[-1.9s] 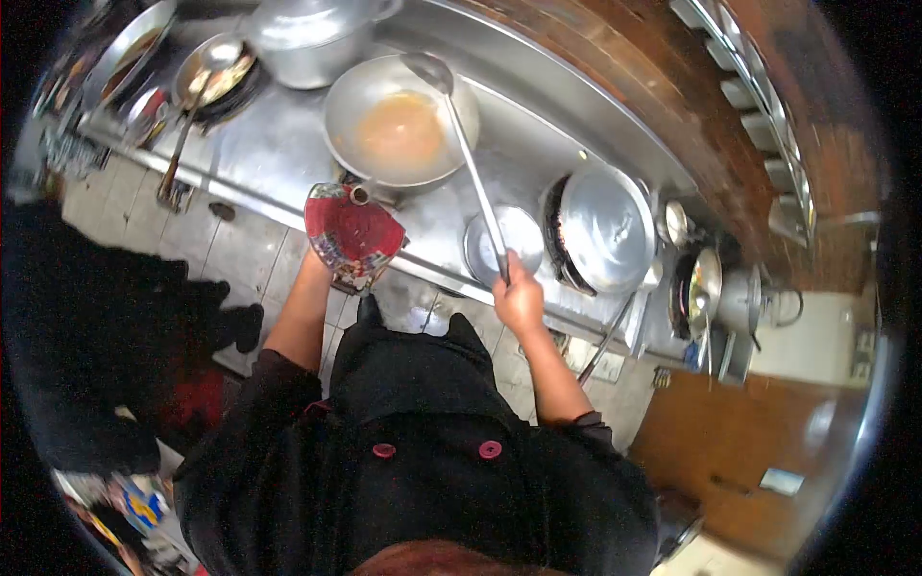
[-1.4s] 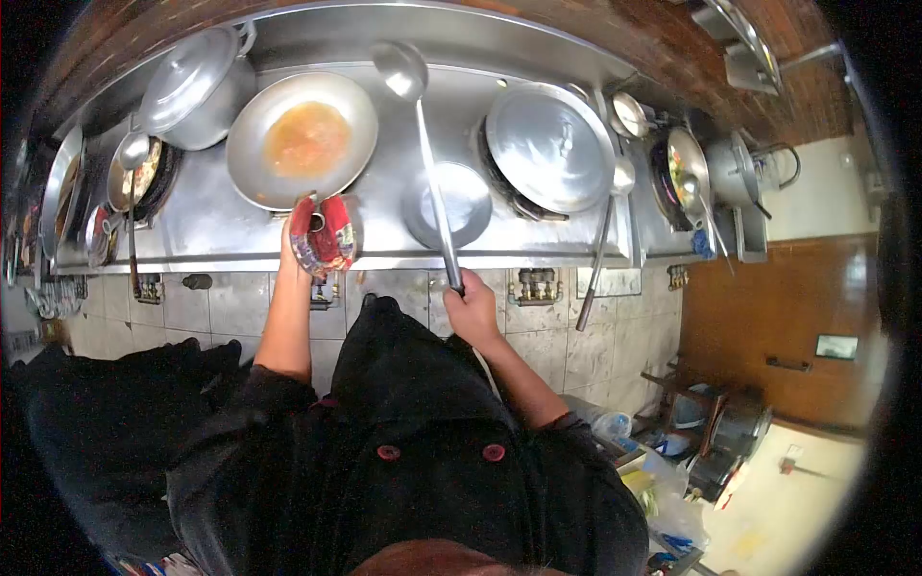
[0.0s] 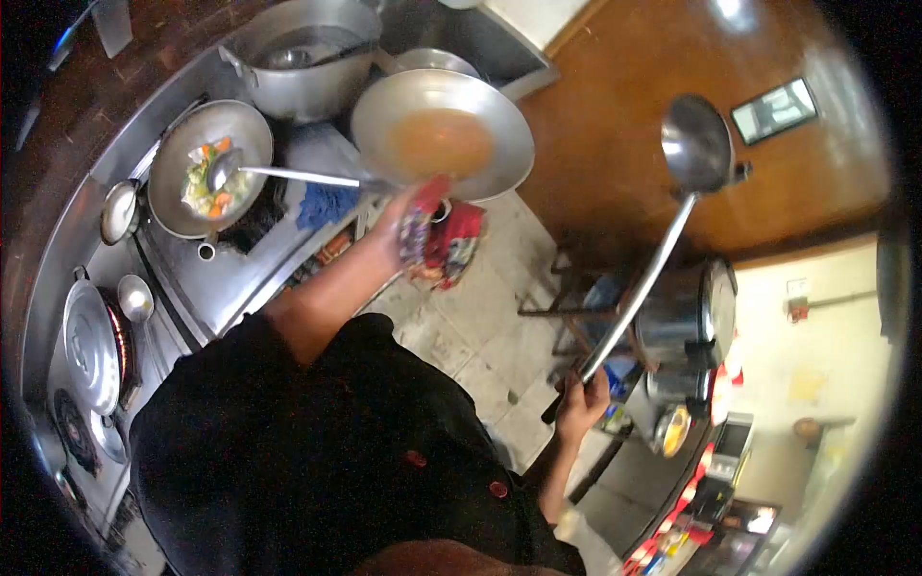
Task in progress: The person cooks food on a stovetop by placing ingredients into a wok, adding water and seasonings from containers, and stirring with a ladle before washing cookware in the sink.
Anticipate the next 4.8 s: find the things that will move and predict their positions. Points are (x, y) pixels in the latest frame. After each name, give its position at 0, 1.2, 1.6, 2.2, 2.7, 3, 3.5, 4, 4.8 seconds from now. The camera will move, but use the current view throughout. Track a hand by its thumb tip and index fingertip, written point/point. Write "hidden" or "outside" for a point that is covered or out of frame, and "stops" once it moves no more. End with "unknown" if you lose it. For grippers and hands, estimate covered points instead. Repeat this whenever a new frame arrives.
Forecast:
red patterned pot holder: (439, 238) (502, 95) (435, 216) (344, 533) (314, 555) (268, 530) (285, 487) (285, 483) (225, 567)
wok with orange sauce: (442, 137) (459, 65) (470, 76) hidden hidden hidden hidden hidden hidden
long steel ladle with dark handle: (655, 259) (464, 66) (465, 95) hidden hidden hidden hidden hidden hidden
small steel pan with metal handle: hidden hidden hidden hidden hidden hidden (197, 348) (196, 344) (128, 544)
left hand: (439, 184)/(464, 202) (492, 68)/(488, 70) (387, 205)/(405, 171) (352, 556)/(341, 542) outside/(301, 567) (268, 549)/(255, 533) (279, 502)/(277, 486) (278, 499)/(280, 485) outside/(215, 569)
right hand: (575, 374)/(587, 361) (491, 70)/(488, 78) (492, 64)/(484, 62) (333, 433)/(327, 425) (250, 508)/(251, 499) (239, 473)/(237, 465) (213, 371)/(215, 358) (209, 348)/(211, 344) (125, 551)/(124, 545)

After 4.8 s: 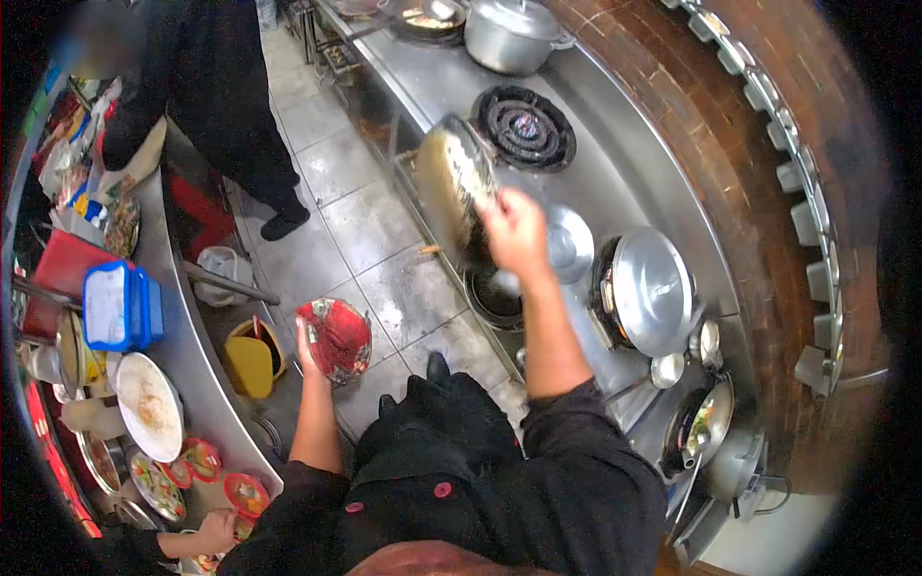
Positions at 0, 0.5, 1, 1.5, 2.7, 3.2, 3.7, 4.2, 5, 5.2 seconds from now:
red patterned pot holder: (336, 340) (299, 263) (351, 118) (357, 97) (649, 268) (659, 153) (664, 194) (666, 236) (693, 339) (658, 395)
small steel pan with metal handle: (458, 190) (526, 116) stops
large aluminium wok lid: (653, 291) (653, 291) (653, 291) (653, 291) (650, 291) (673, 154) (658, 169) (652, 263) (658, 300) (655, 298)
long steel ladle with brown handle: (637, 384) (637, 384) (637, 384) (637, 384) (665, 419) (666, 349) (671, 318) (683, 390) (643, 404) (643, 404)
left hand: (294, 317)/(323, 305) (272, 206)/(302, 202) (346, 59)/(365, 76) (361, 41)/(387, 61) (688, 273)/(678, 260) (685, 152)/(688, 153) (684, 159)/(686, 162) (705, 244)/(699, 233) (727, 359)/(723, 351) (693, 415)/(694, 398)
right hand: (481, 201)/(493, 212) (503, 128)/(505, 131) (426, 188)/(426, 195) (409, 162)/(409, 169) (583, 464)/(586, 463) (631, 407)/(640, 401) (637, 398)/(651, 388) (623, 447)/(636, 442) (686, 516)/(692, 516) (678, 522)/(685, 522)

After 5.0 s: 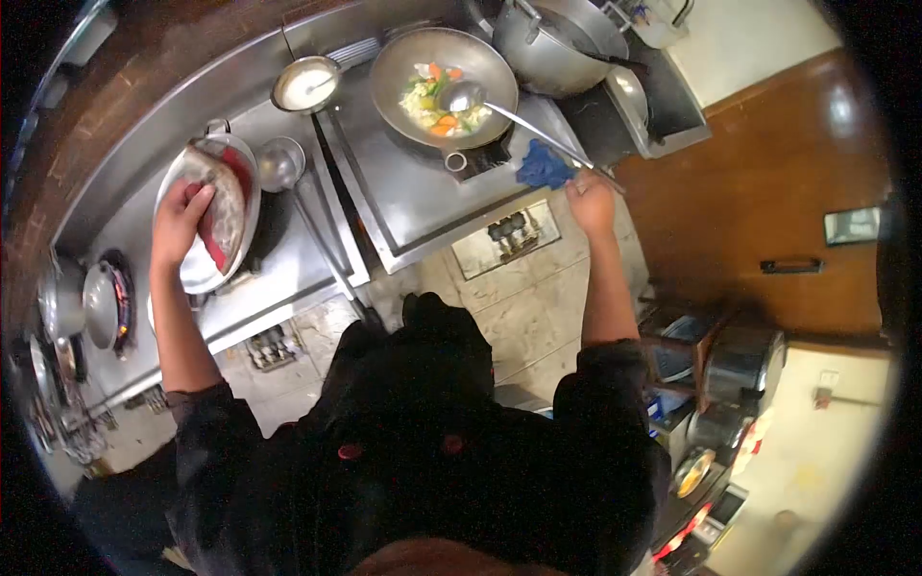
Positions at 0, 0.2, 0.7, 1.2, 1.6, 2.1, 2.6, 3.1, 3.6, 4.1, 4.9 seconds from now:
red patterned pot holder: (216, 202) (314, 217) (363, 223) stops
long steel ladle with black handle: (530, 130) (530, 130) (518, 116) (500, 116) (563, 136) (510, 125) (503, 113) stops
red patterned pot holder: (64, 412) (64, 412) (64, 412) (64, 412) (64, 412) (64, 412) (64, 412) (64, 412) (64, 412) (69, 397) (87, 412)
left hand: (208, 183)/(207, 180) (324, 196)/(305, 185) (397, 261)/(370, 250) (375, 307)/(348, 302) (223, 547)/(174, 529) (321, 436)/(310, 430) (223, 481)/(218, 473) (185, 489)/(186, 486) (91, 452)/(91, 453) (72, 401)/(71, 400) (81, 411)/(84, 403)
right hand: (567, 182)/(581, 166) (590, 172)/(600, 160) (581, 167)/(583, 169) (578, 150)/(578, 142) (640, 170)/(636, 155) (546, 176)/(551, 158) (242, 391)/(229, 380) (179, 355)/(162, 340) (106, 421)/(107, 414) (83, 399)/(84, 395) (79, 392)/(79, 385)

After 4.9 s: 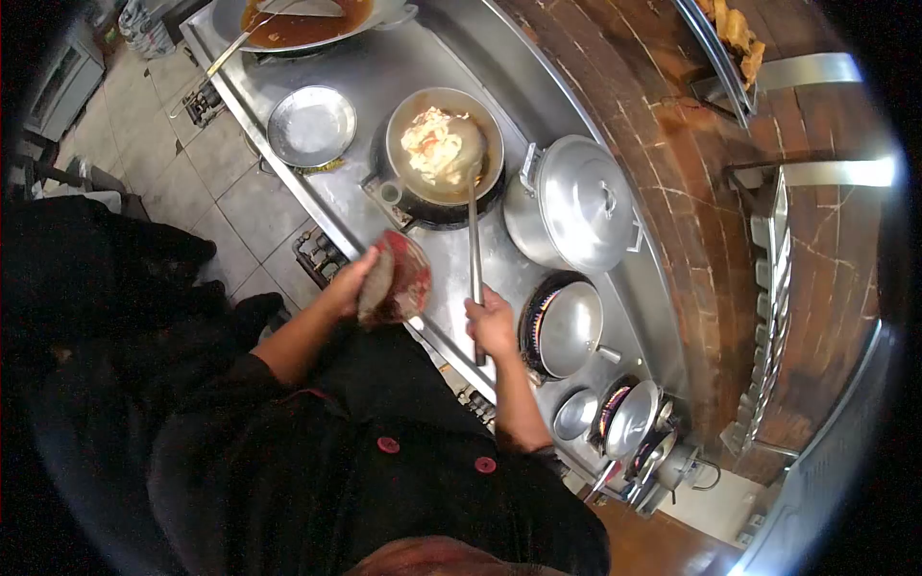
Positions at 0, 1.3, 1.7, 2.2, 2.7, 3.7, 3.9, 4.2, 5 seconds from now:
red patterned pot holder: (393, 279) (323, 239) (412, 299) (344, 245) (420, 241) (501, 404) (495, 416) (470, 419) (492, 380)
steel ladle with light wooden handle: (473, 230) (492, 255) (504, 242) (505, 267) (517, 286) (536, 380) (541, 396) (476, 355) (522, 315)
shallow round steel plate: (311, 125) (271, 207) (446, 281) (485, 276) (485, 276) (485, 276) (485, 276) (485, 276) (513, 410)
small sauce-stained wok: (444, 145) (444, 145) (444, 145) (444, 145) (444, 153) (499, 269) (475, 283) (442, 289) (573, 206)
left hand: (371, 243)/(394, 252) (328, 201)/(319, 198) (441, 326)/(433, 318) (324, 201)/(359, 206) (422, 198)/(425, 200) (490, 362)/(484, 349) (472, 366)/(474, 360) (434, 363)/(451, 354) (525, 324)/(516, 304)
right hand: (469, 300)/(471, 288) (493, 297)/(492, 287) (537, 290)/(534, 264) (503, 311)/(514, 288) (515, 387)/(531, 367) (540, 432)/(548, 418) (533, 439)/(541, 423) (497, 384)/(487, 379) (508, 454)/(510, 450)

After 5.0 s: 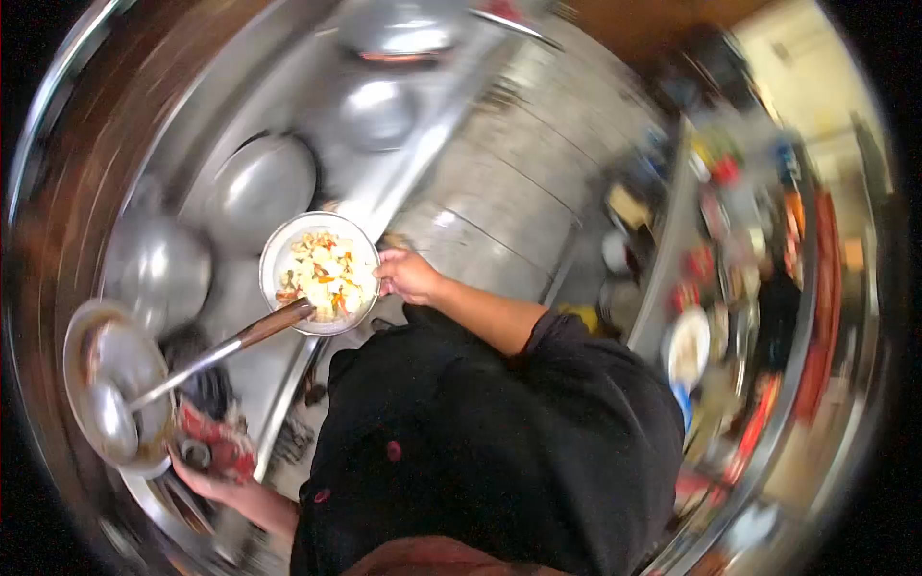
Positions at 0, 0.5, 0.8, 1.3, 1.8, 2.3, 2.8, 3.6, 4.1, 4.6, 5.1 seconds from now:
red patterned pot holder: (213, 441) (270, 499) (481, 574) (645, 286) (638, 130) (615, 58) (658, 54) outside outside outside outside
steel ladle with light wooden handle: (194, 367) (316, 367) (546, 401) (666, 216) (657, 129) (626, 60) (670, 68) outside outside outside hidden
shallow round steel plate: (320, 274) (789, 328) (800, 345) (812, 323) hidden hidden hidden hidden hidden hidden hidden
small sauce-stained wok: (120, 386) (177, 392) (748, 430) (748, 131) (704, 51) outside outside outside outside outside outside
left hand: (171, 436)/(175, 418) (207, 486)/(215, 429) outside/(515, 496) (675, 179)/(661, 191) (641, 58)/(642, 80) outside/(613, 19) (651, 9)/(643, 17) outside outside outside outside
right hand: (380, 260)/(375, 255) (761, 365)/(763, 359) (783, 382)/(783, 379) (797, 362)/(795, 359) (819, 299)/(819, 293) (787, 308)/(785, 305) (775, 356)/(773, 350) outside outside outside outside

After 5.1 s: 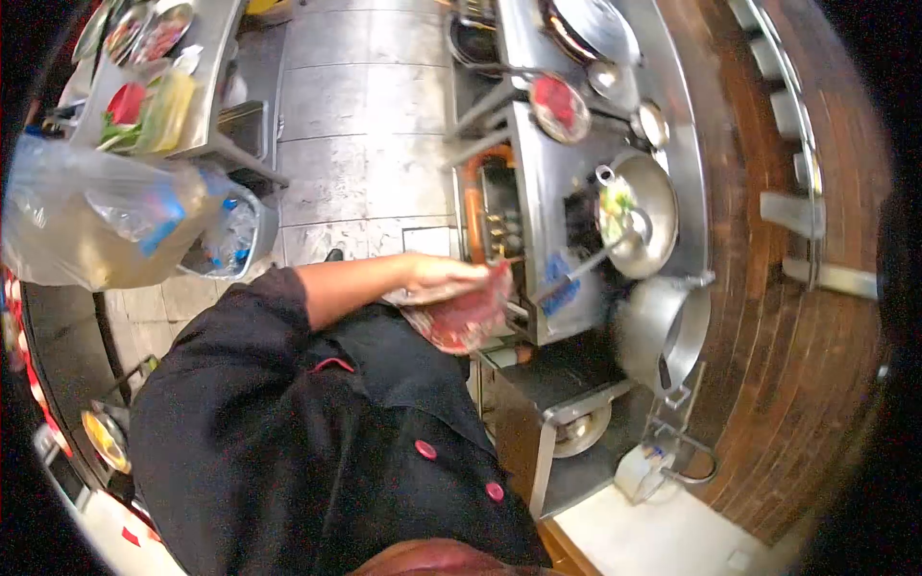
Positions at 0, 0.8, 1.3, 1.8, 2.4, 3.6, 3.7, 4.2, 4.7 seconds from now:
red patterned pot holder: (458, 310) outside outside outside hidden outside outside outside outside
dark-bottomed steel wok: hidden (478, 36) (478, 36) (483, 30) (481, 42) outside outside outside outside
left hand: (487, 272)/(502, 296) outside outside outside (198, 16)/(178, 8) outside outside outside outside
right hand: (444, 395)/(450, 386) (404, 0)/(405, 8) (449, 36)/(453, 42) (473, 9)/(477, 17) (473, 6)/(476, 9) outside outside outside unknown

